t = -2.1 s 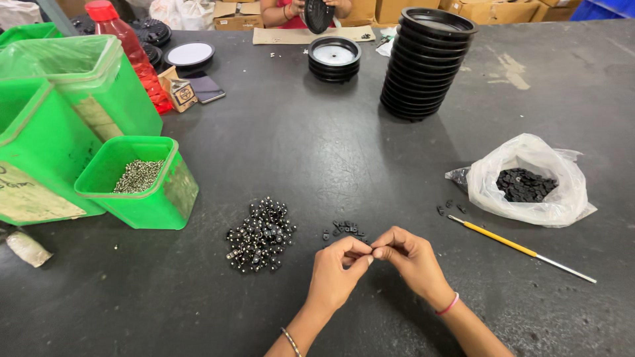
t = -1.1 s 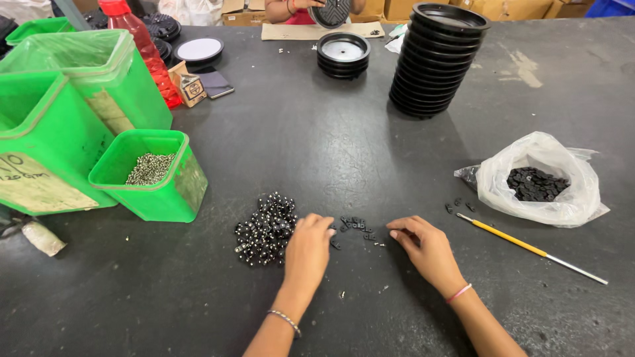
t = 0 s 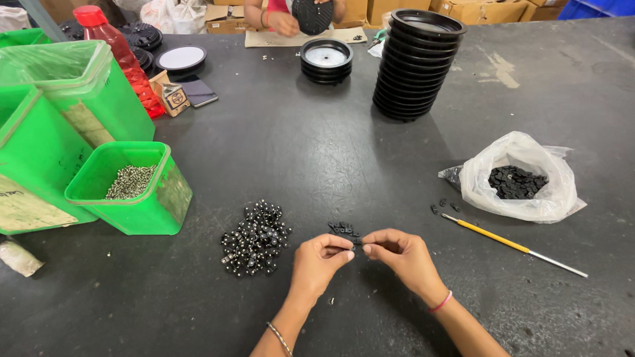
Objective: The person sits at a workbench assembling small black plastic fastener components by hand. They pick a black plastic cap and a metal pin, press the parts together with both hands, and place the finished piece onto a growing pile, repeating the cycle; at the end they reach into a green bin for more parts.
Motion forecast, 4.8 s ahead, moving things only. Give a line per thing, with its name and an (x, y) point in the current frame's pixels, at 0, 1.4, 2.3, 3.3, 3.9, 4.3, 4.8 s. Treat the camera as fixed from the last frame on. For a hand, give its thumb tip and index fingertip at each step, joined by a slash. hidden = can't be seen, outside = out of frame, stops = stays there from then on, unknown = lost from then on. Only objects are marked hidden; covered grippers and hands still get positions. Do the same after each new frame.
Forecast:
small black plastic cap: (356, 245) (360, 245) hidden (356, 243) (359, 250) (362, 256) (265, 230)
left hand: (350, 255)/(349, 246) (358, 250)/(353, 234) (346, 258)/(351, 251) (350, 247)/(352, 245) (356, 252)/(356, 252) (357, 258)/(357, 258) (259, 227)/(261, 225)
right hand: (370, 249)/(366, 242) (371, 251)/(366, 244) (368, 251)/(364, 244) (372, 248)/(368, 241) (368, 253)/(366, 248) (366, 256)/(365, 254) (407, 218)/(402, 211)

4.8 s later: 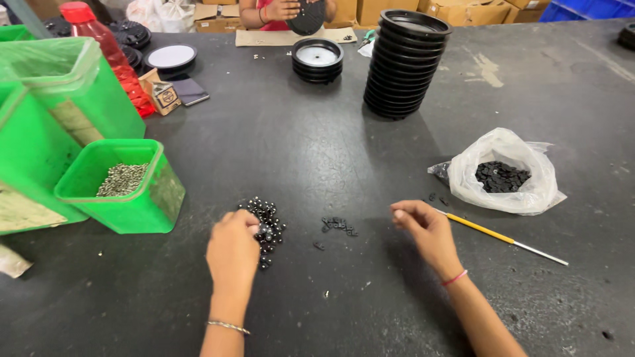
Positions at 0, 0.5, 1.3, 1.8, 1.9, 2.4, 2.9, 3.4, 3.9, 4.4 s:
handful of metal pins: hidden hidden hidden hidden (136, 172) (205, 144) (379, 242) stops
small heap of black plastic caps: (337, 226) (329, 228) (341, 233) (351, 237) stops
left hand: (253, 225)/(255, 222) (289, 221)/(288, 219) (160, 152)/(153, 150) (153, 166)/(151, 158) (145, 161)/(142, 153) (205, 138)/(209, 133) (370, 244)/(378, 239) (341, 230)/(357, 218) (340, 250)/(339, 244) (349, 262)/(340, 256)
right hand: (399, 213)/(393, 207) (320, 248)/(326, 206) (352, 226)/(351, 218) (392, 203)/(390, 200) (393, 205)/(392, 199) (316, 261)/(321, 223) (400, 201)/(394, 194) (395, 205)/(388, 198) (397, 222)/(389, 216) (393, 252)/(390, 245)

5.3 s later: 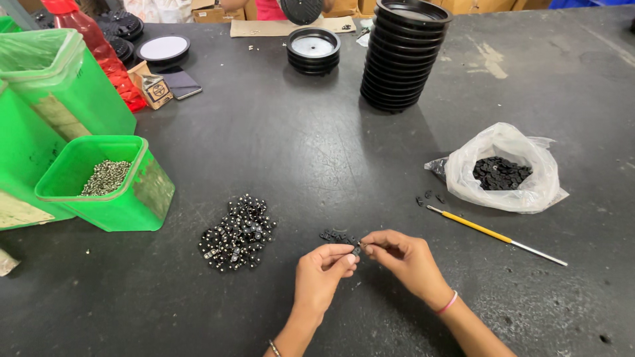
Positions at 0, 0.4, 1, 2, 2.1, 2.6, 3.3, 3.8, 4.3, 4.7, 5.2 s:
small black plastic cap: (356, 251) (356, 252) (360, 256) (342, 245) (344, 248) (349, 249) (357, 258) (253, 223) hidden hidden hidden
small black plastic cap: hidden hidden hidden hidden hidden hidden hidden hidden hidden (324, 237) (352, 247)
small metal pin: hidden hidden hidden (365, 234) (368, 231) (357, 245) (358, 256) hidden hidden hidden hidden
left hand: (350, 256)/(352, 249) (353, 256)/(352, 252) (357, 261)/(356, 254) (342, 250)/(342, 242) (343, 253)/(342, 246) (349, 255)/(346, 251) (354, 261)/(351, 257) (253, 228)/(247, 218) (327, 246)/(322, 241) (322, 239)/(318, 238) (347, 252)/(347, 244)
right hand: (373, 251)/(367, 242) (365, 256)/(364, 249) (365, 255)/(362, 252) (373, 237)/(369, 231) (372, 234)/(371, 228) (367, 248)/(362, 242) (364, 258)/(360, 252) (391, 227)/(386, 216) (388, 235)/(386, 225) (378, 246)/(374, 236) (367, 250)/(368, 243)

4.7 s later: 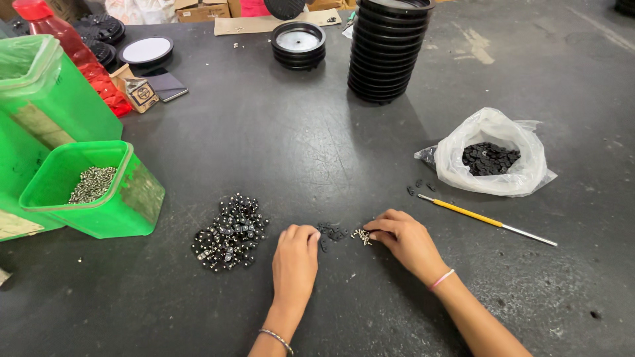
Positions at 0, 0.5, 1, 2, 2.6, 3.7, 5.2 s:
small black plastic cap: (319, 232) (347, 240) (350, 243) (331, 235) (349, 242) (353, 246) (239, 214)
small metal pin: (367, 232) (356, 237) (352, 242) hidden hidden hidden hidden
small metal pin: hidden hidden hidden (370, 239) (365, 234) (355, 245) hidden
left hand: (317, 234)/(313, 233) (343, 245)/(342, 238) (347, 247)/(346, 242) (331, 238)/(333, 231) (348, 247)/(346, 242) (350, 250)/(349, 246) (236, 219)/(236, 211)
right hand: (373, 237)/(368, 227) (362, 241)/(363, 235) (357, 246)/(359, 238) (376, 243)/(371, 234) (372, 238)/(370, 233) (362, 247)/(362, 244) (400, 208)/(397, 202)

